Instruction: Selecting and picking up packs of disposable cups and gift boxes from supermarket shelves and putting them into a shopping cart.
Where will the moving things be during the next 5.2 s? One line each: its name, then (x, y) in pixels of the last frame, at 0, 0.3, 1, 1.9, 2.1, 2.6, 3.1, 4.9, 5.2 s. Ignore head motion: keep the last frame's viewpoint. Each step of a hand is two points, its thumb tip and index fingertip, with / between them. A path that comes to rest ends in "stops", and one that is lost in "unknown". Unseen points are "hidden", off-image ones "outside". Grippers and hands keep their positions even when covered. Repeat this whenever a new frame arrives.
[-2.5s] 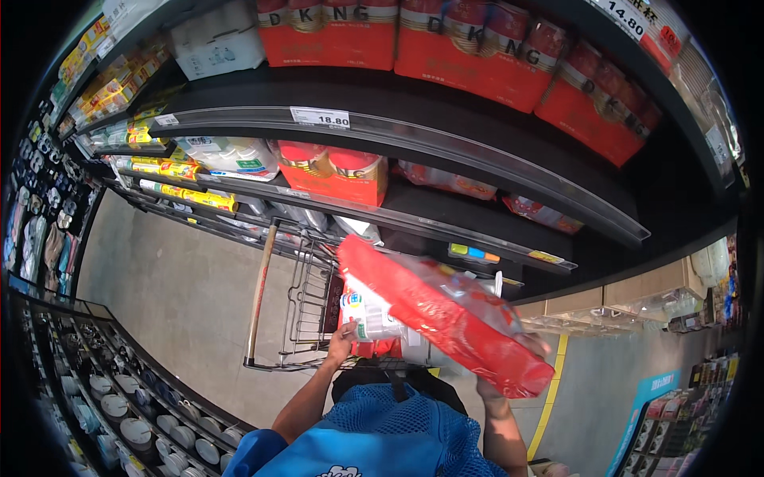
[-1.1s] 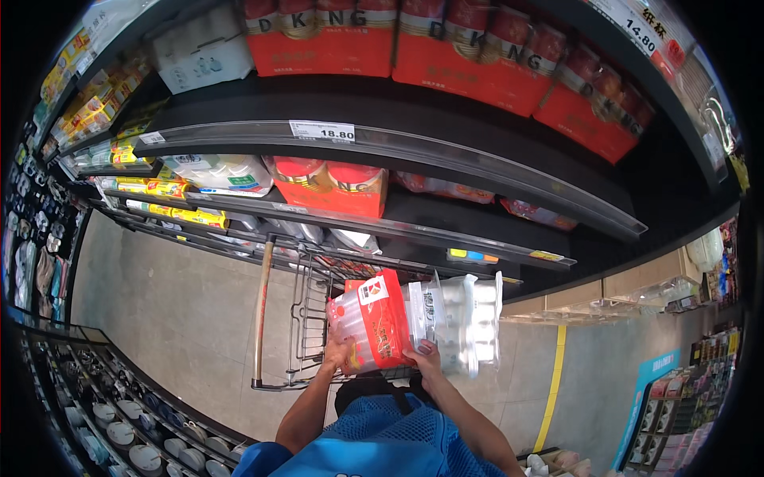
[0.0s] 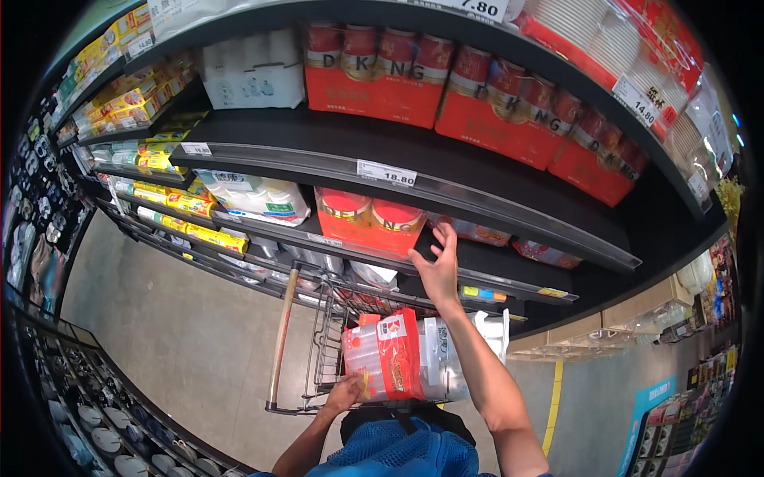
red DEKANG paper cup pack: (369, 223) (369, 223) (359, 222) (361, 222) (363, 222) (361, 223) (352, 244) (377, 358) (369, 366)
left hand: (359, 386)/(360, 377) (352, 386)/(356, 374) (345, 344)/(346, 327) (335, 199)/(321, 193) (330, 195)/(319, 195) (323, 202)/(311, 173) (320, 236)/(300, 196) (401, 349)/(391, 317) (385, 367)/(368, 337)
right hand: (410, 251)/(439, 227) (389, 229)/(420, 204) (393, 210)/(403, 203) (391, 211)/(399, 202) (393, 212)/(399, 199) (390, 227)/(389, 215) (387, 280)/(390, 246) (417, 378)/(412, 381) (412, 386)/(418, 375)

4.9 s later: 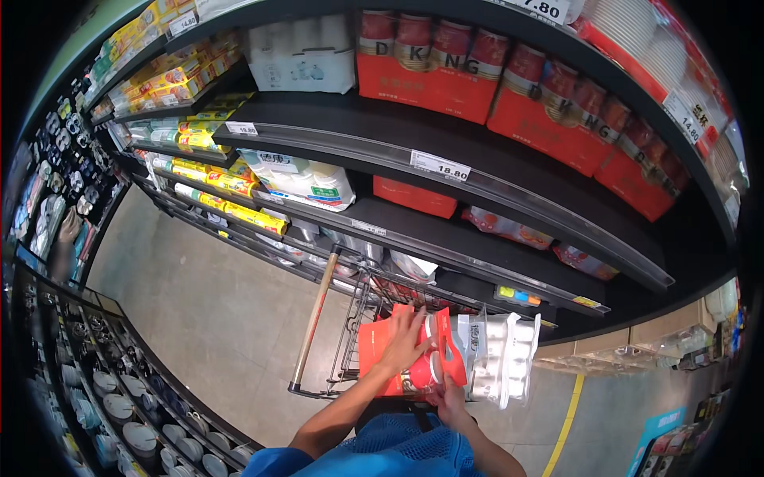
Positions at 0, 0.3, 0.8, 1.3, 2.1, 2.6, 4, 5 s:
red DEKANG paper cup pack: (408, 349) (399, 358) (314, 318) stops
wire shopping cart: (400, 340) (400, 340) (400, 340) (405, 341) (383, 348) (364, 338) (318, 321) (289, 301)
left hand: (434, 343)/(428, 310) (416, 359)/(402, 328) (326, 358)/(312, 336) (294, 366)/(285, 365) (268, 369)/(261, 369) (266, 355)/(257, 355) (232, 331)/(227, 330) (219, 319)/(213, 317)
right hand: (445, 374)/(439, 376) (439, 381)/(446, 371) (506, 388)/(516, 379) (504, 397)/(503, 396) (478, 404)/(461, 398) (437, 401)/(428, 394) (309, 347)/(307, 342) (356, 169)/(370, 165)

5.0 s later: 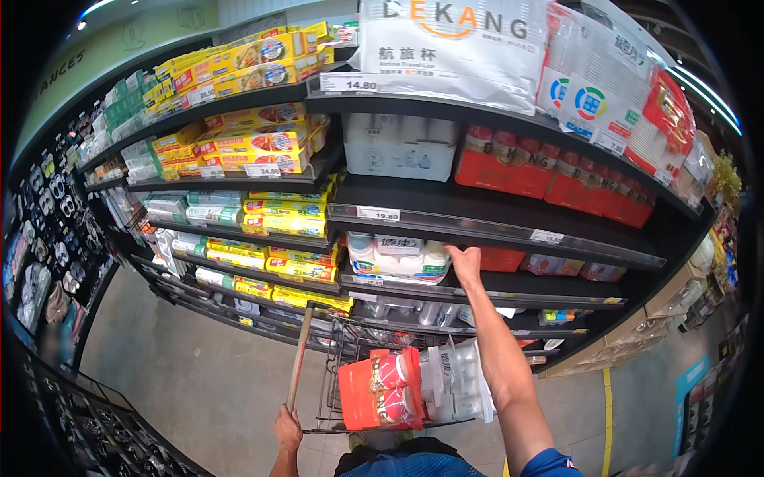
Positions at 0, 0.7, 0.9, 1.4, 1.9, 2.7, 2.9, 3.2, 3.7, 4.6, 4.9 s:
white pack of pastel paper cups: (399, 259) (389, 273) (379, 274) (378, 289) (362, 368) (372, 377) (370, 381) (364, 381) stops
left hand: (295, 411)/(287, 410) (294, 406)/(285, 402) (294, 406)/(285, 404) (301, 402)/(283, 390) (322, 393)/(345, 383) (338, 384)/(334, 376) (346, 385)/(333, 367) (369, 396)/(351, 374) (367, 400)/(351, 375) (343, 415)/(332, 394) (338, 416)/(333, 395)
right hand: (446, 246)/(452, 241) (437, 294)/(439, 274) (427, 308)/(421, 296) (416, 310)/(413, 300) (434, 370)/(436, 364) (418, 414)/(421, 404) (421, 409)/(431, 396) (386, 419)/(390, 399) (378, 432)/(375, 411) (397, 420)/(413, 399) (401, 419)/(412, 404)

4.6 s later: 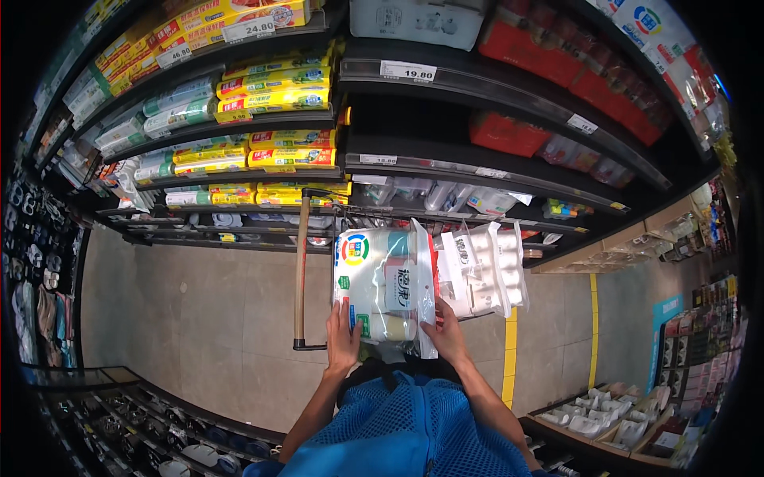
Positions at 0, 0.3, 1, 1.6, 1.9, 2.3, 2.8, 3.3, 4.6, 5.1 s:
white pack of pastel paper cups: (383, 286) (385, 287) (374, 277) (319, 337) (356, 330) (441, 268) (457, 207) (430, 173) (403, 149) (391, 148)
left hand: (359, 325)/(344, 302) (353, 327)/(345, 304) (335, 325)/(333, 307) (309, 356)/(269, 300) (358, 359)/(335, 313) (413, 300)/(393, 260) (435, 211)/(430, 177) (404, 175)/(397, 137) (372, 149)/(367, 137) (363, 151)/(355, 138)
right hand: (422, 323)/(435, 296) (425, 320)/(434, 302) (399, 304)/(400, 293) (411, 360)/(385, 354) (466, 334)/(439, 329) (535, 286)/(530, 280) (534, 264)/(533, 256) (500, 220)/(493, 206) (439, 251)/(451, 223) (439, 241)/(452, 214)

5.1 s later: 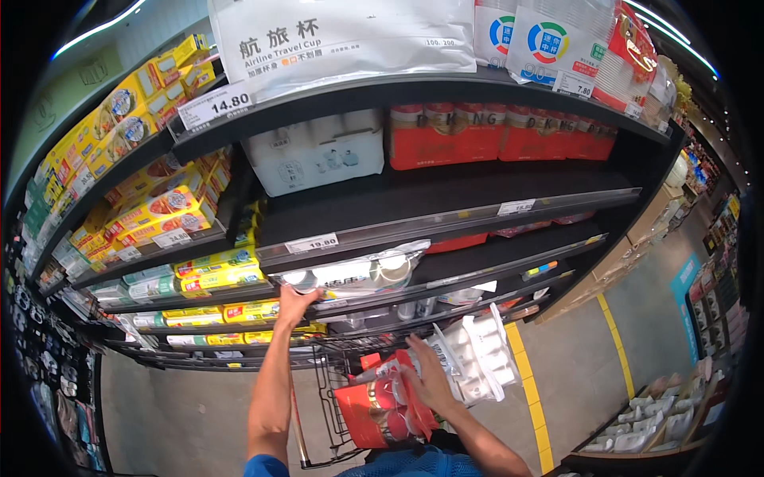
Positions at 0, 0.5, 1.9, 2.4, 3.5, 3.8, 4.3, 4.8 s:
left hand: (323, 291)/(314, 278) (327, 290)/(316, 274) (312, 302)/(295, 283) (382, 388)/(372, 375) (380, 391)/(366, 379) (376, 388)/(370, 383) stops
right hand: (404, 366)/(411, 339) (377, 296)/(372, 267) (401, 315)/(396, 288) (394, 405)/(388, 384) (408, 394)/(409, 373) (407, 393)/(410, 373) (409, 386)/(413, 361) (404, 390)/(411, 361)

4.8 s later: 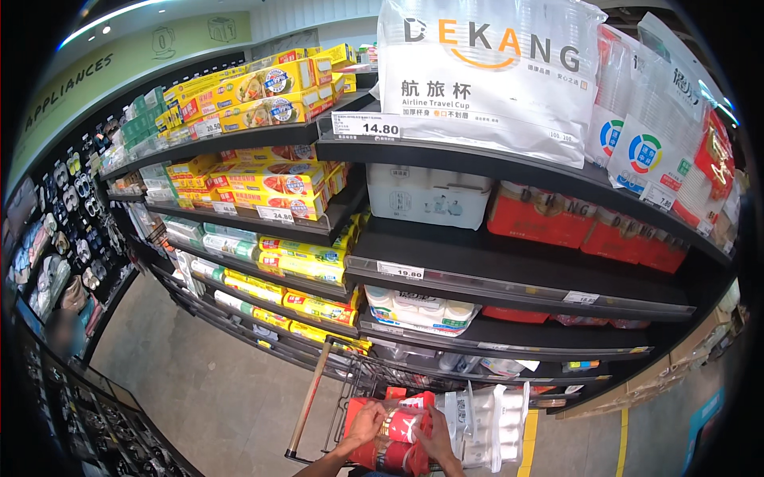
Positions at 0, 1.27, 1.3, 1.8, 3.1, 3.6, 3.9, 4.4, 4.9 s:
red DEKANG paper cup pack: (388, 435) (405, 427) (406, 427) (415, 423) (482, 457) (491, 458) (500, 447) (525, 411) (550, 342)
left hand: (383, 416)/(382, 415) (383, 408)/(384, 395) (378, 406)/(376, 392) (387, 415)/(378, 387) (424, 460)/(409, 426) (436, 457)/(430, 448) (452, 457)/(439, 437) (483, 431)/(469, 390) (490, 370)/(496, 332)
right hand: (413, 429)/(432, 405) (421, 435)/(437, 418) (425, 434)/(439, 418) (439, 434)/(461, 411) (512, 451)/(535, 425) (506, 458)/(505, 436) (516, 453)/(517, 432) (529, 433)/(538, 407) (540, 375)/(547, 357)

